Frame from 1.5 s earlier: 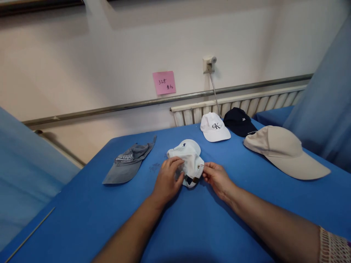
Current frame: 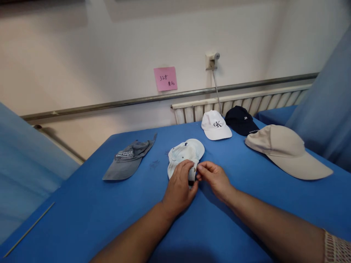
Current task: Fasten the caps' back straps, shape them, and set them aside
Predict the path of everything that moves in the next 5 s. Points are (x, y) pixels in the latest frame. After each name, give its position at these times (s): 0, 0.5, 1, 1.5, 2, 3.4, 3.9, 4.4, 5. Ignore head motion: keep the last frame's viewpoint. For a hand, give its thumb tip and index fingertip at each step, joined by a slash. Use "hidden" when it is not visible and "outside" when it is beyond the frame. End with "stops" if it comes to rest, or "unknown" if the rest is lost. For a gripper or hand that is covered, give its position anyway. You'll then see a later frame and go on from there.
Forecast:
pale blue baseball cap with polo logo: (185, 157) (189, 159) (190, 159) (190, 159) (191, 161) (186, 158) stops
left hand: (195, 181)/(194, 164) (187, 171)/(184, 161) (190, 168)/(186, 165) (191, 177)/(188, 164) (190, 175)/(189, 172) (186, 176)/(190, 177) (195, 178)/(196, 171) (193, 171)/(189, 169) (190, 168)/(188, 171)
right hand: (197, 166)/(197, 170) (193, 173)/(191, 171) (196, 177)/(192, 170) (197, 172)/(191, 171) (194, 173)/(197, 180) (194, 171)/(198, 178) (197, 170)/(202, 171) stops

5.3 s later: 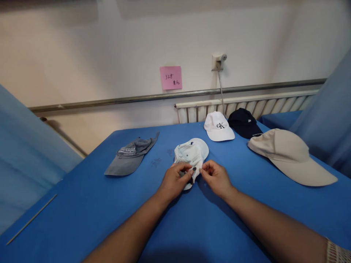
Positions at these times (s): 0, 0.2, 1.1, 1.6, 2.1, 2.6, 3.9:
right hand: (200, 170)/(202, 171) (199, 170)/(202, 172) (199, 171)/(201, 173) (199, 170)/(202, 172) (200, 167)/(202, 169) (199, 176)/(192, 173) (202, 176)/(200, 178)

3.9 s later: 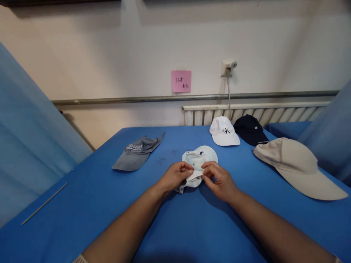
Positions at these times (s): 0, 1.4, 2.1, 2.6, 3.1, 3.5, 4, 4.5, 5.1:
pale blue baseball cap with polo logo: (198, 162) (199, 159) (197, 161) (198, 174) (198, 173) (200, 180) (200, 181) (191, 179) (194, 181)
left hand: (196, 172)/(193, 171) (190, 177)/(193, 176) (194, 180)/(198, 181) (185, 164)/(184, 168) (189, 168)/(185, 172) (196, 172)/(200, 174) (197, 176)/(195, 176) (181, 161)/(179, 160) (192, 171)/(197, 162)
right hand: (206, 178)/(205, 179) (205, 180)/(203, 178) (210, 175)/(208, 173) (219, 169)/(214, 169) (204, 176)/(203, 171) (200, 176)/(201, 178) (200, 175)/(200, 179) (204, 175)/(206, 176) (202, 181)/(204, 184)

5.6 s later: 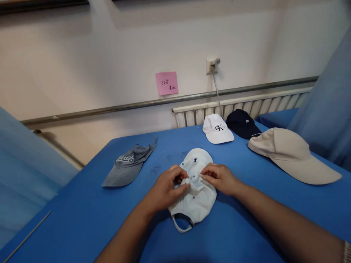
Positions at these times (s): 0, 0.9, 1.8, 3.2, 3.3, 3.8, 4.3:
pale blue baseball cap with polo logo: (194, 187) (190, 185) (185, 193) stops
left hand: (187, 185)/(188, 183) (178, 172)/(177, 171) (176, 177)/(178, 176) (171, 171)/(172, 164) (172, 173)/(174, 166) (174, 174)/(176, 167) (177, 176)/(179, 169)
right hand: (204, 178)/(201, 178) (206, 171)/(206, 170) (204, 175)/(197, 165) (206, 177)/(199, 171) (205, 179)/(198, 172) (206, 172)/(202, 167) (205, 174)/(202, 170)

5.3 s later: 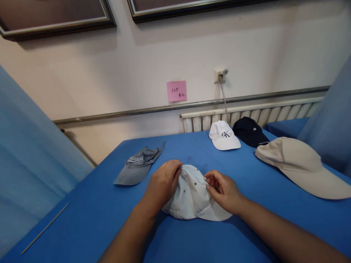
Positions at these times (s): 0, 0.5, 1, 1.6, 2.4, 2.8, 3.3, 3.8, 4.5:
pale blue baseball cap with polo logo: (193, 194) (194, 196) (199, 212) (201, 208) (193, 217) (195, 217) (195, 216) (197, 217) (216, 192)
left hand: (181, 171)/(184, 168) (180, 175)/(184, 165) (181, 177)/(185, 165) (178, 173)/(181, 163) (183, 179)/(184, 175) (183, 176)/(184, 173) (185, 176)/(186, 173) (178, 184)/(181, 183) (186, 175)/(188, 172)
right hand: (210, 188)/(205, 180) (208, 187)/(205, 182) (205, 197)/(203, 196) (202, 189)/(206, 190) (199, 211)/(202, 208) (202, 193)/(200, 183) (208, 185)/(206, 184) (209, 187)/(207, 186) (224, 164)/(224, 163)

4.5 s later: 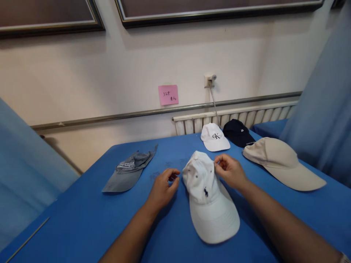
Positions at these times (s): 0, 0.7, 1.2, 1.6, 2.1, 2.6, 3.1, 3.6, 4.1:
pale blue baseball cap with polo logo: (207, 194) (243, 159) (247, 162) (251, 166) (254, 166) (252, 169) stops
left hand: (178, 179)/(180, 175) (185, 184)/(187, 184) (184, 185)/(187, 185) (184, 186)/(187, 184) (184, 186)/(187, 185) (184, 186)/(187, 186) (185, 186)/(188, 185) (184, 186)/(187, 185) (138, 171)/(126, 168)
right hand: (215, 165)/(215, 165) (252, 143)/(252, 143) (252, 144)/(256, 147) (258, 143)/(263, 146) (259, 141)/(265, 145) unknown

